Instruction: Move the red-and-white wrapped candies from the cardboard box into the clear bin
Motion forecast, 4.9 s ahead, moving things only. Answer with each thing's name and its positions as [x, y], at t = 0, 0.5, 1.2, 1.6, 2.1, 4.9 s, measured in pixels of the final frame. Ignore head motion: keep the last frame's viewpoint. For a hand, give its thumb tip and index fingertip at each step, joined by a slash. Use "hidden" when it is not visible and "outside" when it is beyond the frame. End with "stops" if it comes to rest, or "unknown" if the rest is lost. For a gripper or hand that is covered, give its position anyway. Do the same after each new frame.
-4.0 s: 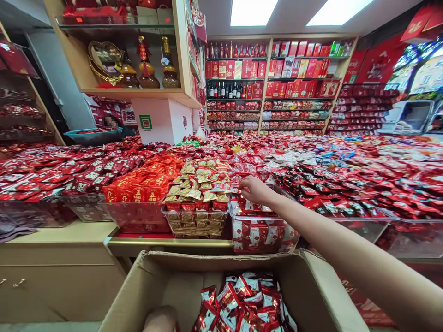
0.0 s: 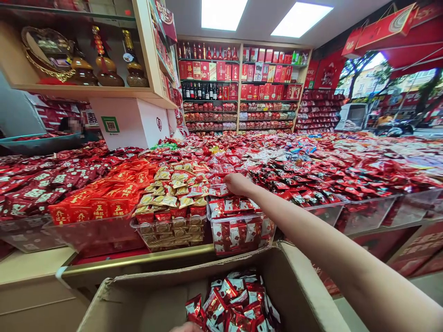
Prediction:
red-and-white wrapped candy: hidden hidden [195, 280] [200, 281] [203, 274] hidden
right hand: [226, 185]/[222, 185] [219, 190]/[213, 191] [199, 294]/[204, 294] [205, 275]/[207, 283] [218, 266]/[209, 257] outside

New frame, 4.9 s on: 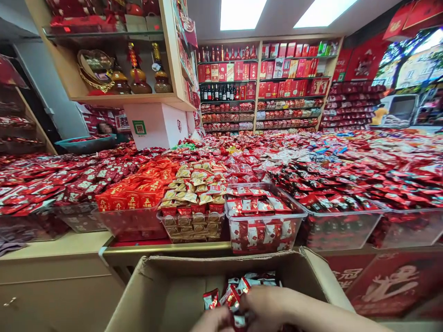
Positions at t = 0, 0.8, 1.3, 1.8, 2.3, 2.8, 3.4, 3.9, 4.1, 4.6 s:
red-and-white wrapped candy: [239, 320] [232, 288] [232, 273] [231, 258] [233, 277] [224, 266] [223, 278] [223, 282] [223, 269] [220, 280]
left hand: [240, 322]/[239, 327] [228, 285]/[233, 287] unknown
right hand: outside/[243, 327] [231, 298]/[234, 292] [233, 299]/[227, 286] [235, 263]/[236, 267] [234, 268]/[235, 279] [235, 263]/[233, 262] [230, 267]/[237, 281] [226, 273]/[233, 281] [225, 296]/[231, 288] [226, 297]/[228, 312]

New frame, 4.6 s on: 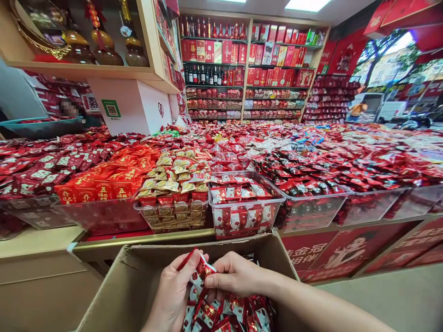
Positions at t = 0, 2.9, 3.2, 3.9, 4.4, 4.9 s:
red-and-white wrapped candy: hidden hidden [199, 283] [198, 261] [201, 275] [204, 271]
right hand: [206, 284]/[208, 297] [231, 298]/[228, 298] [211, 298]/[211, 287] [205, 269]/[209, 252] [206, 270]/[206, 264] [207, 263]/[212, 266]

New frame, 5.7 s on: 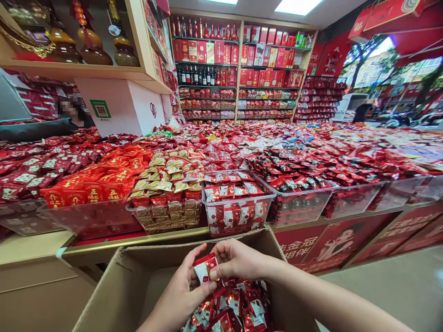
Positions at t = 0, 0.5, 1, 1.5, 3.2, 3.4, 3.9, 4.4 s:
red-and-white wrapped candy: [207, 288] [205, 270] [205, 272] [192, 254] hidden [217, 218] [214, 234] [218, 172]
left hand: [213, 278]/[207, 247] [214, 274]/[206, 249] [212, 279]/[209, 257] [203, 254]/[200, 253] unknown
right hand: [209, 278]/[209, 267] [235, 201]/[232, 202] [233, 205]/[231, 205] [236, 201]/[233, 203] [225, 191]/[228, 195] [219, 205]/[221, 207] [216, 224]/[221, 229] [221, 166]/[221, 171]

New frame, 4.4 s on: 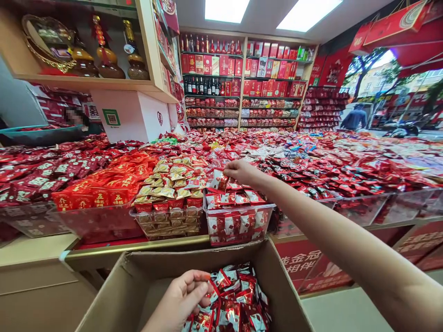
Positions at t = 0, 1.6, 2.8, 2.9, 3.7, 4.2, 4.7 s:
red-and-white wrapped candy: hidden hidden [211, 272] [210, 274] [217, 283] [219, 245] [219, 199]
left hand: [211, 281]/[211, 280] [223, 324]/[226, 320] [224, 285]/[216, 264] [226, 289]/[219, 271] [230, 304]/outside [226, 304]/[230, 329] [225, 314]/[226, 329]
right hand: [223, 175]/[223, 179] [217, 316]/[216, 309] [215, 272]/[222, 266] [213, 269]/[220, 266] [215, 260]/[222, 268] [222, 231]/[222, 235] [220, 195]/[221, 198]

